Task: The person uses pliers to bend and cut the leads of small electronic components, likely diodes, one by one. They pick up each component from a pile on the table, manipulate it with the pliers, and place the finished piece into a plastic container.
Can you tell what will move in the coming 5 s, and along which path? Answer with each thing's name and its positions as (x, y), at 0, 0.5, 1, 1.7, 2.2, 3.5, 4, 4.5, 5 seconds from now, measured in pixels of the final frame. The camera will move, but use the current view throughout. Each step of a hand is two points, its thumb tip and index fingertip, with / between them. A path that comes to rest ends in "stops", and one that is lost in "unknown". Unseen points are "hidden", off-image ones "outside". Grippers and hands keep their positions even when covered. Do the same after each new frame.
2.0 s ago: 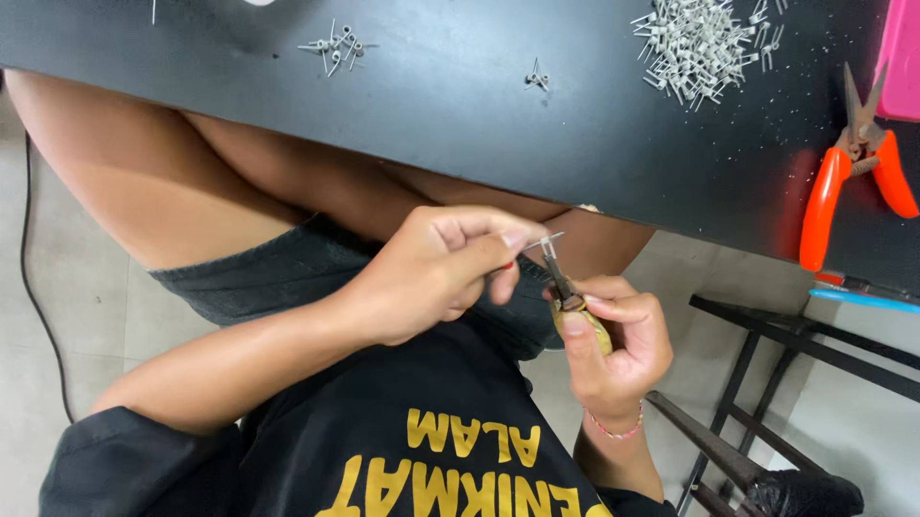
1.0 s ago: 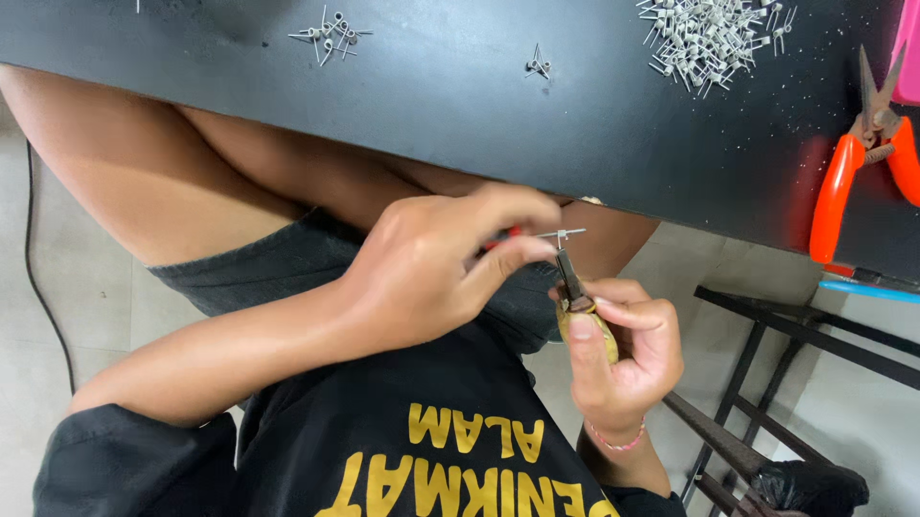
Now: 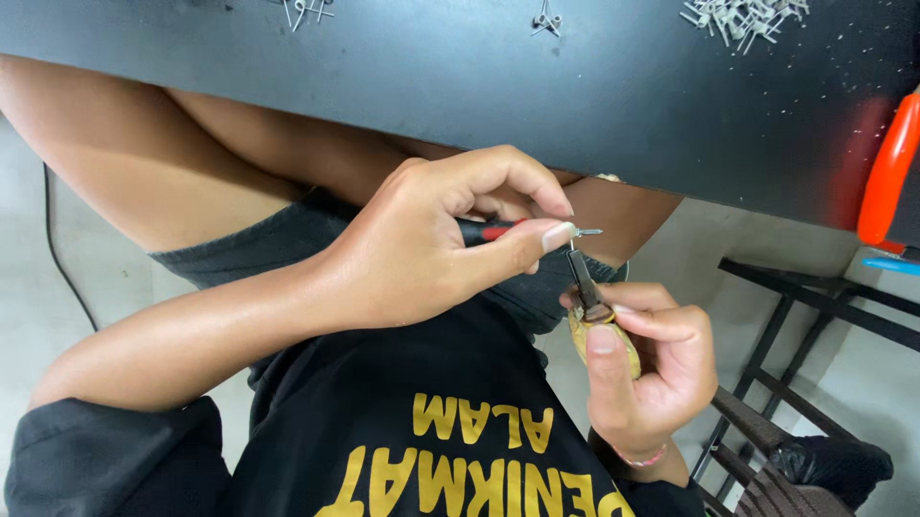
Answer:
yellow-handled pliers: (597, 313) (599, 309) (594, 320) (597, 378) (596, 374) (591, 327) (569, 339) (560, 326) (552, 326)
small red and black screwdriver: (496, 233) (501, 228) (488, 241) (527, 372) (537, 357) (528, 364) (437, 260) (453, 238) (462, 240)
small wire coil with two leads: (574, 233) (576, 228) (567, 240) (526, 368) (537, 355) (506, 357) (548, 281) (553, 250) (557, 252)
left hand: (559, 233)/(563, 219) (568, 223)/(565, 225) (553, 242)/(555, 230) (508, 355)/(508, 342) (513, 335)/(508, 335) (507, 335)/(508, 349) (522, 281)/(513, 294) (525, 240)/(511, 263) (546, 233)/(528, 253)
right hand: (599, 327)/(625, 325) (603, 324)/(627, 321) (609, 337)/(625, 326) (614, 413)/(624, 372) (610, 394)/(622, 379) (601, 345)/(614, 337) (588, 371)/(607, 355) (571, 356)/(595, 336) (565, 354)/(588, 336)

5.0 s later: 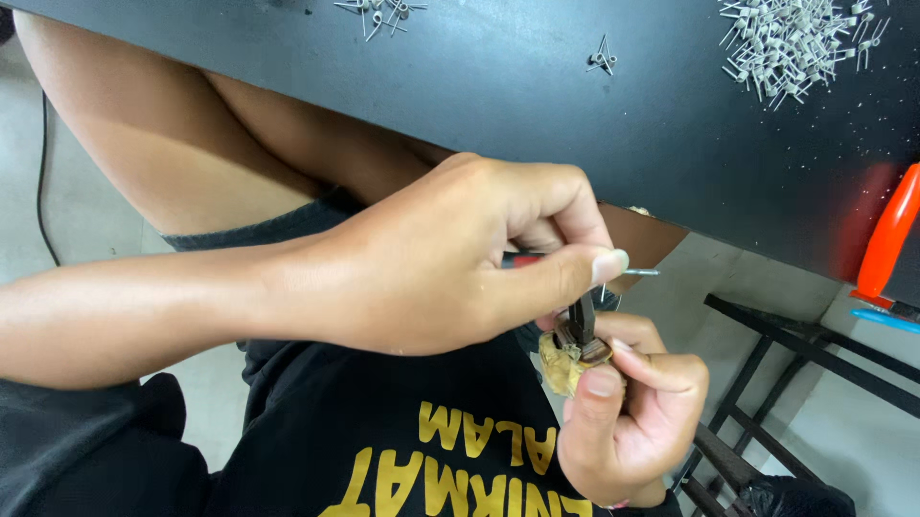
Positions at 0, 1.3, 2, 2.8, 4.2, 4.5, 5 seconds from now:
yellow-handled pliers: (586, 349) (613, 365) (622, 501) (650, 461) (627, 418) (636, 334) (570, 308)
small red and black screwdriver: (526, 261) (472, 332) (512, 338) (552, 342) (539, 328) (511, 315) (556, 261)
small wire coil with two leads: (607, 280) (524, 405) (549, 411) (582, 421) hidden (591, 364) (651, 290)
left hand: (614, 264)/(587, 279) (524, 394)/(588, 348) (526, 435)/(506, 379) (583, 412)/(596, 418) (576, 391)/(577, 387) (572, 377)/(600, 347) (643, 285)/(636, 266)
right hand: (600, 377)/(619, 362) (665, 380)/(655, 345) (564, 439)/(643, 497) (589, 426)/(653, 430) (545, 392)/(612, 387) (594, 325)/(621, 302) (731, 285)/(750, 268)

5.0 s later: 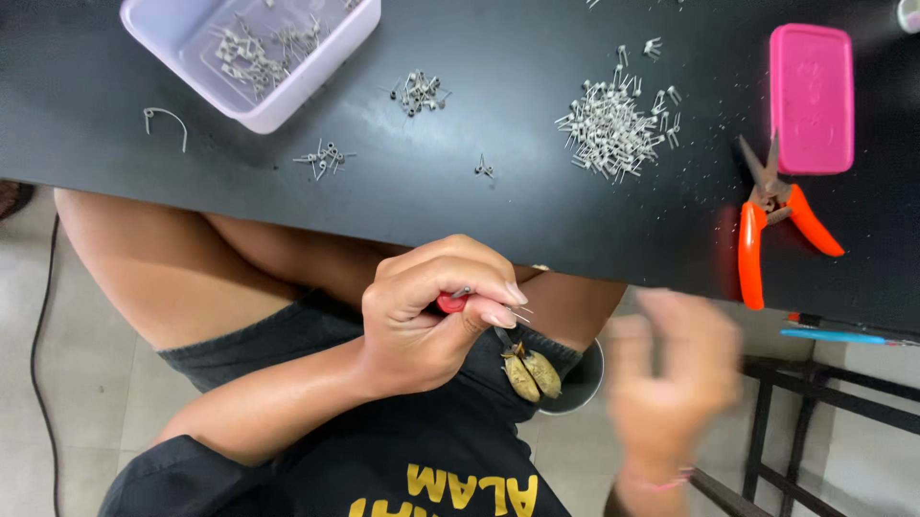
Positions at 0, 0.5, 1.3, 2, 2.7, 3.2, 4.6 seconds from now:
small red and black screwdriver: (453, 302) (468, 271) (575, 215) (573, 210) (581, 207) (525, 209) (460, 329)
orange-handled cutters: (772, 210) (769, 201) (620, 277) (612, 279) (613, 279) (687, 277) (748, 213)
small wire coil with two leads: (519, 312) (538, 277) (652, 205) (651, 201) (660, 199) hidden (499, 214)
left hand: (507, 307)/(512, 298) (529, 269)/(531, 267) (636, 195)/(642, 202) (631, 194)/(633, 198) (637, 191)/(642, 201) (579, 206)/(578, 207) (493, 336)/(505, 334)
right hand: (631, 316)/(643, 300) (737, 213)/(801, 171) (628, 327)/(659, 264) (618, 325)/(646, 263) (634, 325)/(655, 262) (698, 318)/(745, 255) (509, 259)/(500, 230)

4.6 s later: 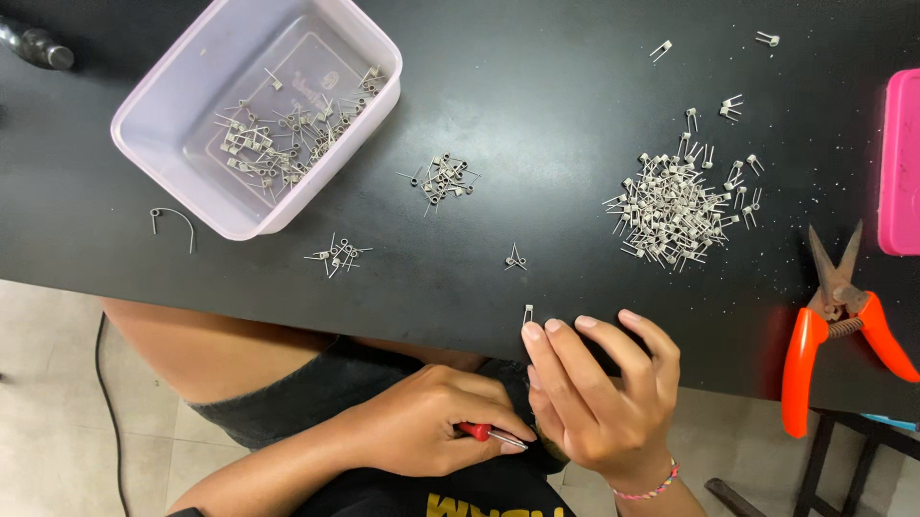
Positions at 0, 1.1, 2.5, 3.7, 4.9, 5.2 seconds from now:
yellow-handled pliers: (548, 438) (548, 438) (548, 438) (548, 438) (597, 472) (592, 469)
small red and black screwdriver: (480, 431) (485, 445) (457, 468) (481, 465) (555, 413) (550, 412)
small wire coil with two leads: (528, 312) (601, 395) hidden hidden hidden hidden
small wire coil with two leads: (517, 261) (517, 261) (516, 253) (572, 429) (567, 399) (564, 378)
left hand: (517, 444)/(531, 442) (518, 452)/(538, 457) (497, 481)/(515, 480) (499, 477)/(506, 464) (547, 417)/(552, 413) (538, 422)/(553, 404)
right hand: (537, 371)/(528, 329) (619, 406)/(628, 402) (522, 265)/(526, 259) (560, 450)/(588, 445) (619, 504)/(630, 446) (604, 483)/(625, 462)

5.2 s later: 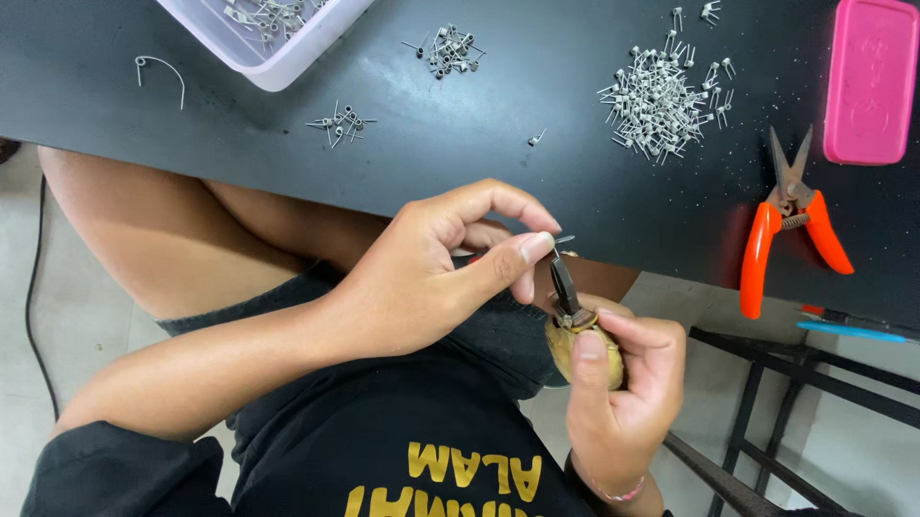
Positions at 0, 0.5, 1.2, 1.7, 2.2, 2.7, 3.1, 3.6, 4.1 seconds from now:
yellow-handled pliers: (578, 327) (576, 323) (561, 323) (560, 325) (558, 324) (563, 332) (559, 325) (569, 327) (571, 332)
small red and black screwdriver: (552, 243) (557, 242) (534, 242) (531, 246) (540, 250) (535, 253) (535, 252) (505, 248) (527, 239)
small wire coil with two leads: (555, 246) (557, 246) (535, 247) (539, 248) (548, 253) (544, 256) (544, 256) (550, 249) (548, 239)
left hand: (542, 247)/(553, 240) (544, 246)/(549, 249) (516, 244)/(519, 254) (513, 258)/(537, 250) (519, 259)/(545, 257) (517, 253)/(537, 263) (517, 257)/(538, 260) (525, 263)/(537, 235) (541, 250)/(537, 214)
right hand: (589, 338)/(605, 326) (580, 337)/(601, 334) (574, 339)/(586, 327) (569, 342)/(589, 337) (580, 337)/(593, 331) (581, 345)/(593, 331) (576, 344)/(589, 332) (564, 342)/(595, 347) (568, 350)/(593, 352)

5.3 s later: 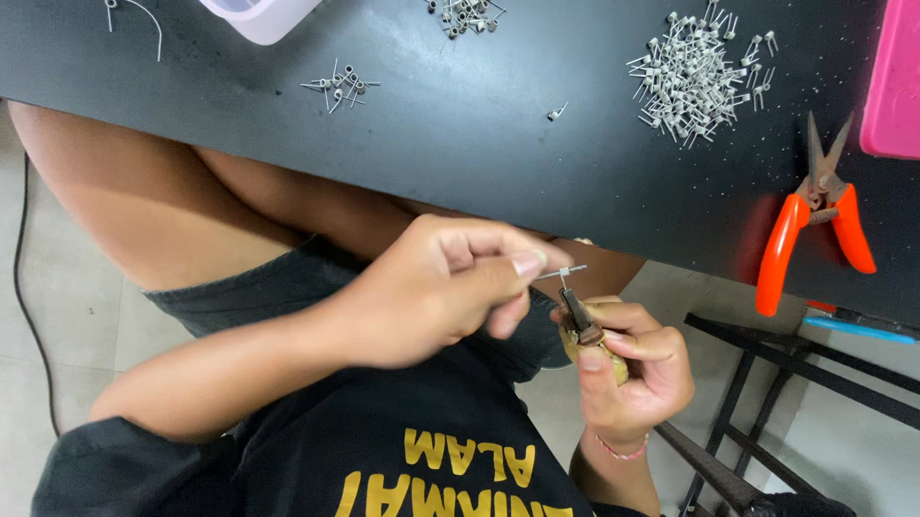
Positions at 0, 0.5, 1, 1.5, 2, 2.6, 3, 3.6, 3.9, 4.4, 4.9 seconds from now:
yellow-handled pliers: (588, 335) (591, 336) (595, 331) (591, 334) (596, 332) (589, 327) (589, 331) (601, 344) (600, 348) (600, 352) (606, 363)
small red and black screwdriver: (543, 276) (512, 258) (558, 267) (548, 272) (577, 266) (565, 257) (521, 262) (513, 267) (511, 268) (518, 273) (515, 314)
small wire coil with two leads: (563, 271) (564, 261) (571, 267) (566, 271) (578, 267) (567, 259) (573, 260) (583, 271) (581, 276) (581, 274) (591, 329)
left hand: (537, 260)/(572, 268) (552, 277)/(563, 242) (559, 291)/(555, 265) (535, 254)/(571, 278) (574, 277)/(577, 252) (543, 262)/(554, 235) (558, 280)/(576, 238) (576, 270)/(572, 261) (578, 270)/(571, 266) (558, 263)/(569, 274) (573, 343)/(580, 318)
right hand: (588, 351)/(613, 347) (587, 353)/(616, 353) (596, 345)/(618, 344) (587, 346)/(614, 348) (598, 348)/(618, 346) (591, 339)/(613, 343) (590, 345)/(612, 351) (601, 356)/(626, 365) (601, 358)/(627, 366) (610, 369)/(627, 369) (634, 383)/(641, 368)

